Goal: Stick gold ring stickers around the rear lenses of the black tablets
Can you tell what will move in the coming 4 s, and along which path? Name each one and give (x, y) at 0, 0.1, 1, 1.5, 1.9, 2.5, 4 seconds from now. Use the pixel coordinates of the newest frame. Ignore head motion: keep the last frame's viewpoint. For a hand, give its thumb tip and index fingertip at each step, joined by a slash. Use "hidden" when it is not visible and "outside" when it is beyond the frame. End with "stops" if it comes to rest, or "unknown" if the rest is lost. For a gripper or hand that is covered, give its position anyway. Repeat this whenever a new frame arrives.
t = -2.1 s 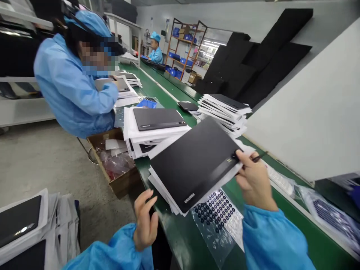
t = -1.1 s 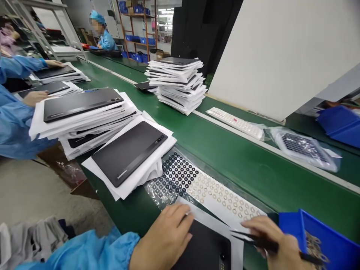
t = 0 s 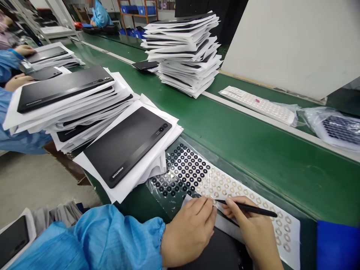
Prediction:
black tablet on white protective sheet: (217, 256) (217, 256) outside outside outside outside outside
black tweezers: (247, 208) (251, 209) outside outside outside outside hidden
gold ring sticker: (214, 200) (216, 204) (246, 256) (245, 257) (244, 256) stops
left hand: (217, 226)/(218, 207) (217, 227)/(218, 207) outside/(242, 262) outside/(242, 261) outside/(243, 262) outside/(245, 260) outside/(245, 267)
right hand: (225, 197)/(225, 204) (232, 199)/(231, 207) (265, 252)/(261, 266) (266, 252)/(262, 266) (265, 251)/(263, 266) (264, 254)/(261, 266) unknown

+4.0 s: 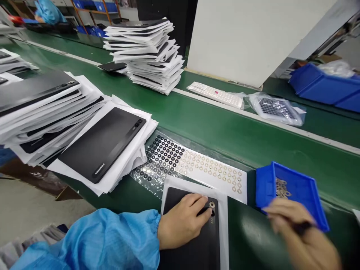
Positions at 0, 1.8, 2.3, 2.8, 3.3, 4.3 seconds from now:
black tablet on white protective sheet: (190, 240) (186, 219) (186, 219) (186, 219) (186, 219) (185, 240)
black tweezers: hidden hidden (161, 177) (163, 175) (164, 176) (218, 195)
left hand: (200, 217)/(211, 209) (173, 206)/(180, 199) (159, 184)/(159, 175) (155, 181)/(157, 174) (156, 183)/(157, 175) (175, 225)/(185, 217)

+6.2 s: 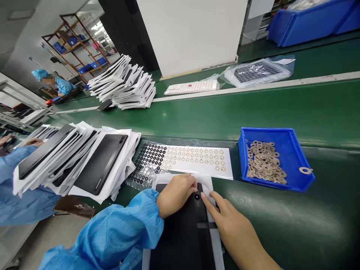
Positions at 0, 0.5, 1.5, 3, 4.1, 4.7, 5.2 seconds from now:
left hand: (193, 187)/(195, 191) (193, 188)/(195, 190) (193, 187)/(195, 192) (189, 191)/(198, 185) (194, 188)/(194, 192) stops

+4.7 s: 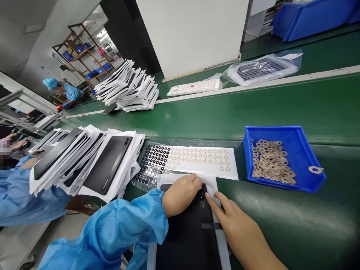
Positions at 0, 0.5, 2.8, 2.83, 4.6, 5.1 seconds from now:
black tablet on white protective sheet: (187, 235) (186, 235) (180, 225) (180, 225) (179, 229) (181, 230)
black tweezers: (217, 226) (217, 226) (212, 207) (212, 208) hidden (211, 202)
left hand: (198, 187)/(198, 190) (199, 188)/(199, 191) (190, 191)/(190, 197) stops
right hand: (230, 214)/(207, 195) (230, 214)/(207, 196) (206, 204)/(200, 198) (205, 205)/(199, 199) unknown

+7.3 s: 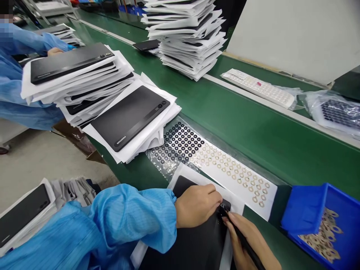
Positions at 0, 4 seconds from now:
black tablet on white protective sheet: (130, 117) (124, 106)
black tweezers: (244, 241) (104, 122)
left hand: (218, 203)/(218, 204) (73, 143)/(76, 140)
right hand: (227, 225)/(225, 216) (94, 91)/(119, 110)

